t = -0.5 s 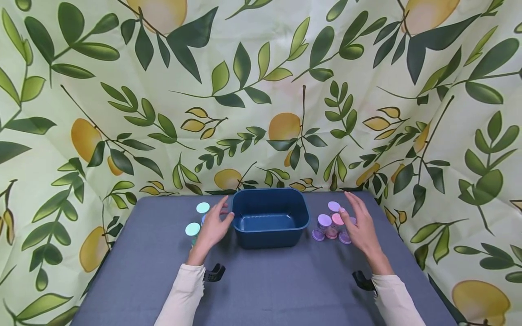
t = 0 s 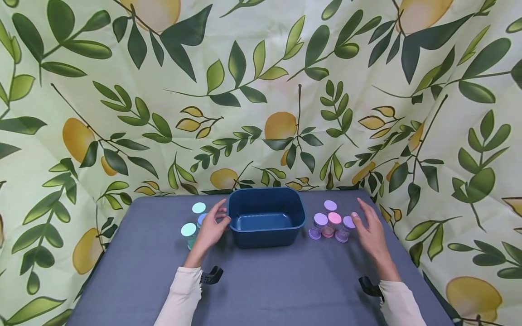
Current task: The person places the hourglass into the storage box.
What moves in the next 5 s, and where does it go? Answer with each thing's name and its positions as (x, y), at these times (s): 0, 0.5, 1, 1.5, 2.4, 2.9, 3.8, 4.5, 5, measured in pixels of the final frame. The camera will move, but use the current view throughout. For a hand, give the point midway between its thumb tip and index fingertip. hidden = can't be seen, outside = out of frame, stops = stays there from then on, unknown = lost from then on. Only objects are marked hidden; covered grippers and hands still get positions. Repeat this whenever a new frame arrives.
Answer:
purple hourglass: (345, 229) (345, 229) (345, 229) (345, 229) (347, 229) (354, 225) (349, 211) (332, 196) (316, 194)
right hand: (360, 207) (362, 214) (359, 221) (355, 223) (354, 223) (362, 218) (358, 203) (339, 188) (323, 187)

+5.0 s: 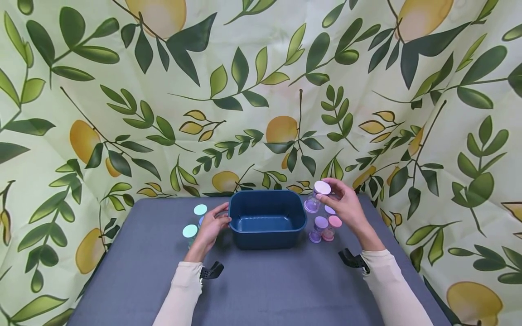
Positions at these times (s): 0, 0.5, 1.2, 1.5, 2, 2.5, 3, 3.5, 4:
purple hourglass: (316, 197) (299, 196) (275, 199) (267, 199) (255, 201) (249, 203) (246, 208) (245, 210) (245, 213)
right hand: (323, 189) (304, 190) (278, 192) (269, 193) (256, 195) (250, 198) (246, 203) (245, 206) (245, 209)

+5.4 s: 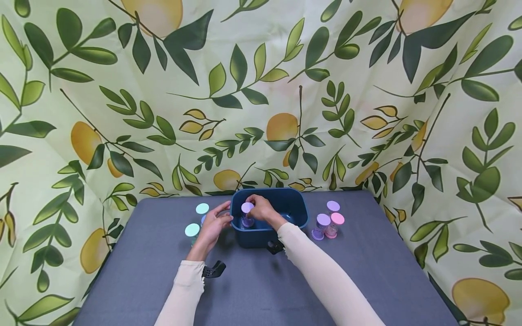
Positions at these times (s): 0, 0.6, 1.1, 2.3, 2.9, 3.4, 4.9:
right hand: (248, 211) (248, 209) (254, 203) (300, 194) (330, 195) (345, 204) (341, 220)

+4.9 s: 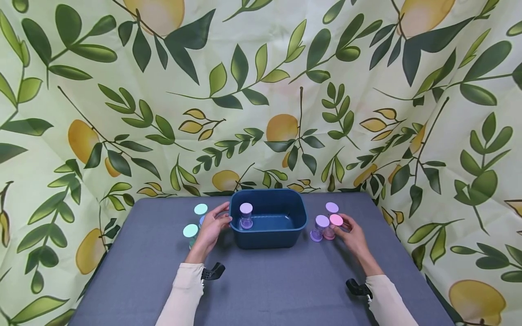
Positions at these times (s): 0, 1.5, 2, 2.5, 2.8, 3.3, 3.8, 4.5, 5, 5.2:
pink hourglass: (332, 226) (345, 228) (344, 220) (334, 208) (326, 204) (311, 200) (290, 197) (271, 197) (265, 201) (264, 203)
right hand: (339, 222) (351, 222) (351, 214) (341, 202) (332, 197) (316, 192) (294, 190) (273, 190) (267, 195) (265, 198)

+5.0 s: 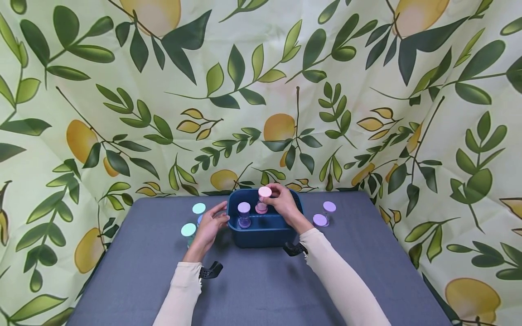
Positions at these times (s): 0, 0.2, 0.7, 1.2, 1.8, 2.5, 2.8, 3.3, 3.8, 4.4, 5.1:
pink hourglass: (263, 200) (261, 202) (260, 208) (260, 210) stops
right hand: (264, 195) (263, 197) (261, 203) (261, 207) (261, 209) (264, 206) (268, 202) (274, 201) (288, 198) (312, 194) (335, 196)

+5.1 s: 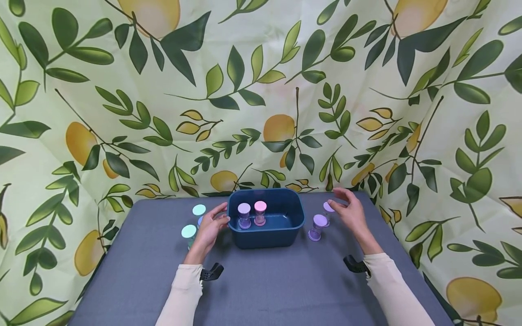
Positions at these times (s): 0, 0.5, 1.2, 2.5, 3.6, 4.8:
purple hourglass: (326, 214) (326, 214) (326, 214) (326, 214) (333, 206) (325, 186)
right hand: (336, 197) (340, 200) (338, 206) (333, 209) (341, 199) (332, 178)

